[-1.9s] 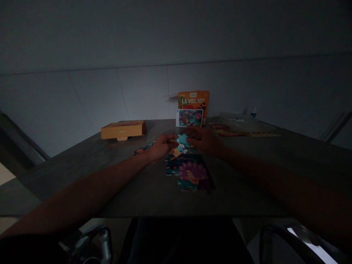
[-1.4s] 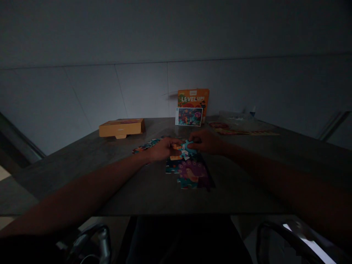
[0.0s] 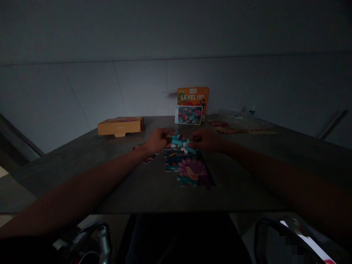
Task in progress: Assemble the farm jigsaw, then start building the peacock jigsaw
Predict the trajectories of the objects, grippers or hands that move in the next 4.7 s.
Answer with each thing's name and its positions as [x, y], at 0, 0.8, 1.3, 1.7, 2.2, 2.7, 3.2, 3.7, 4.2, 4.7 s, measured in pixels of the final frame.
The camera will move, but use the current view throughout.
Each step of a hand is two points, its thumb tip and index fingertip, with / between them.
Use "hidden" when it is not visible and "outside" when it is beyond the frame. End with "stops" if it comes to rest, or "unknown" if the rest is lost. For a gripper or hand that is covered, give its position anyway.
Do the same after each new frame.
teal jigsaw piece: [178, 141] [178, 162] [176, 176] [174, 178] [168, 184] [174, 177] stops
right hand: [188, 147]/[192, 147] [179, 157]/[179, 160] [176, 169]/[183, 173] [176, 166]/[182, 171] [180, 157]/[184, 162] [179, 158]/[183, 163] [179, 170]/[180, 170] stops

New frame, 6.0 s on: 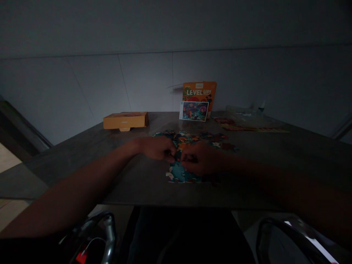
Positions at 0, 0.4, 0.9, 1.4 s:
left hand: [173, 162]/[170, 164] [172, 160]/[170, 163] [173, 159]/[169, 162] [177, 158]/[180, 159]
right hand: [184, 165]/[186, 166] [176, 187]/[169, 171] [174, 173]/[175, 171] [189, 148]/[190, 154]

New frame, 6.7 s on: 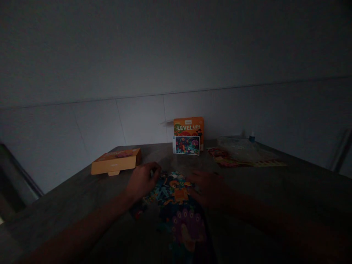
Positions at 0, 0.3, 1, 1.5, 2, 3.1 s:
left hand: [158, 169]/[160, 173] [156, 178]/[157, 180] [168, 191]/[170, 189] [149, 171]/[148, 172] [148, 174]/[148, 177] [155, 184]/[155, 183]
right hand: [190, 186]/[187, 184] [182, 199]/[178, 189] [180, 197]/[181, 196] [182, 195]/[180, 196] [204, 175]/[202, 175] [206, 175]/[206, 176]

